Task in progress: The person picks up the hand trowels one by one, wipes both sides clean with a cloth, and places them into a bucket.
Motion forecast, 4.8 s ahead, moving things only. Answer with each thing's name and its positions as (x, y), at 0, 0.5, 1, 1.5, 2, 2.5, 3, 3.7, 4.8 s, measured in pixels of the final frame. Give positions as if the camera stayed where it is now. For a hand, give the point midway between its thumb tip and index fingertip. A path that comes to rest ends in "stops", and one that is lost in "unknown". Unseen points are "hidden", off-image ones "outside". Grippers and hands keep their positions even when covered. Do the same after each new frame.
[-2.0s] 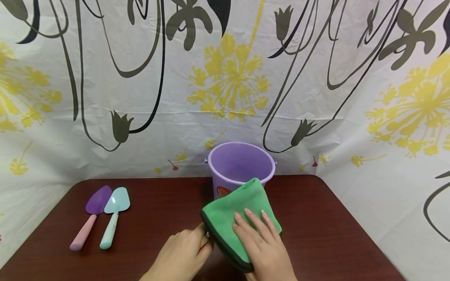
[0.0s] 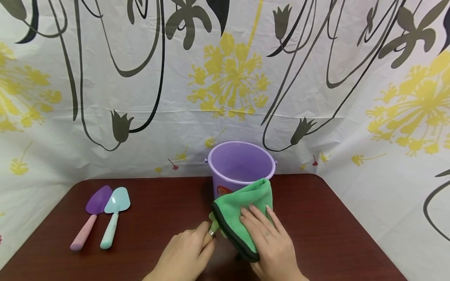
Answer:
green trowel with wooden handle: (214, 229) (216, 228) hidden hidden hidden hidden hidden (217, 231) (209, 217)
green cloth with black trim: (243, 217) (246, 210) (238, 223) (224, 238) (225, 236) (229, 232) (236, 222) (247, 210) (285, 179)
left hand: (211, 243) (215, 242) (213, 249) (215, 253) (215, 253) (212, 255) (217, 246) (217, 245) (207, 232)
right hand: (248, 227) (252, 223) (236, 241) (221, 260) (224, 258) (228, 249) (244, 233) (254, 216) (302, 173)

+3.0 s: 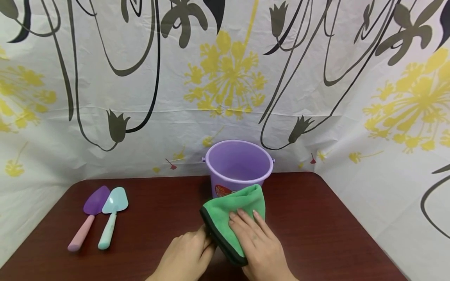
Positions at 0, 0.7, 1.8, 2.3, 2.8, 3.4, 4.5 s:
green trowel with wooden handle: hidden (215, 230) (206, 216) (213, 183) (223, 166) (239, 163) hidden
green cloth with black trim: (233, 221) (244, 210) (282, 178) (286, 184) (306, 176) (311, 175) (302, 177)
left hand: (215, 245) (215, 244) (204, 231) (214, 193) (215, 175) (228, 168) (233, 176)
right hand: (241, 232) (251, 215) (299, 172) (305, 171) (319, 168) (327, 167) (318, 168)

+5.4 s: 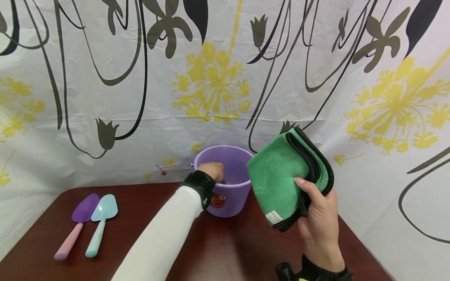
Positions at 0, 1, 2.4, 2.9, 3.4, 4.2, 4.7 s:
green cloth with black trim: (289, 178) (284, 178) (267, 190) (265, 198) (257, 196) (249, 191) (240, 196)
light blue trowel: (103, 222) (103, 222) (103, 217) (105, 220) (107, 217) (137, 180) (176, 184)
left hand: (224, 183) (196, 171) (104, 228) (103, 230) (106, 230) (143, 195) (178, 200)
right hand: (304, 169) (301, 169) (295, 176) (285, 175) (276, 172) (270, 174) (259, 177)

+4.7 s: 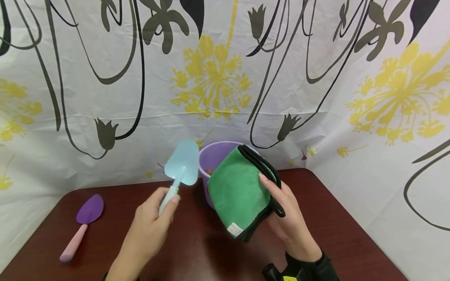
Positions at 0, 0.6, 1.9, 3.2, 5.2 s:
green cloth with black trim: (243, 192) (242, 195) (259, 178) (240, 189) (260, 175)
light blue trowel: (176, 183) (214, 183) (220, 197) (209, 191) (221, 201)
left hand: (180, 199) (213, 202) (218, 221) (209, 213) (219, 223)
right hand: (261, 172) (255, 174) (276, 165) (250, 184) (273, 192)

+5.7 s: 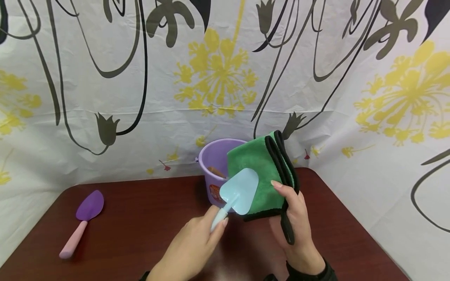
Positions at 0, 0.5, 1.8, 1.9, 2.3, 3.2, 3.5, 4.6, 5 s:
green cloth with black trim: (251, 181) (236, 187) (243, 181) (247, 180) (264, 176) (248, 178) (240, 181) (218, 196) (214, 199)
light blue trowel: (231, 204) (232, 206) (239, 214) (239, 214) (236, 211) (237, 212) (237, 212) (234, 210) (234, 209)
left hand: (227, 224) (228, 226) (231, 234) (230, 234) stops

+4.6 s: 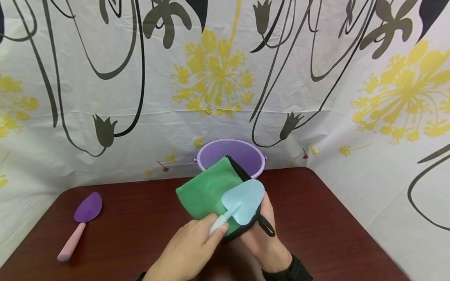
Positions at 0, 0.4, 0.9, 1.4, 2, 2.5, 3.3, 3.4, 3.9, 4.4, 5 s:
green cloth with black trim: (217, 196) (213, 199) (223, 190) (242, 181) (255, 177) (255, 177) (249, 174) (249, 174) (245, 174) (239, 180) (242, 182)
right hand: (250, 184) (249, 185) (259, 186) (275, 173) (284, 169) (272, 175) (262, 179) (260, 180) (253, 183) (247, 182) (245, 187)

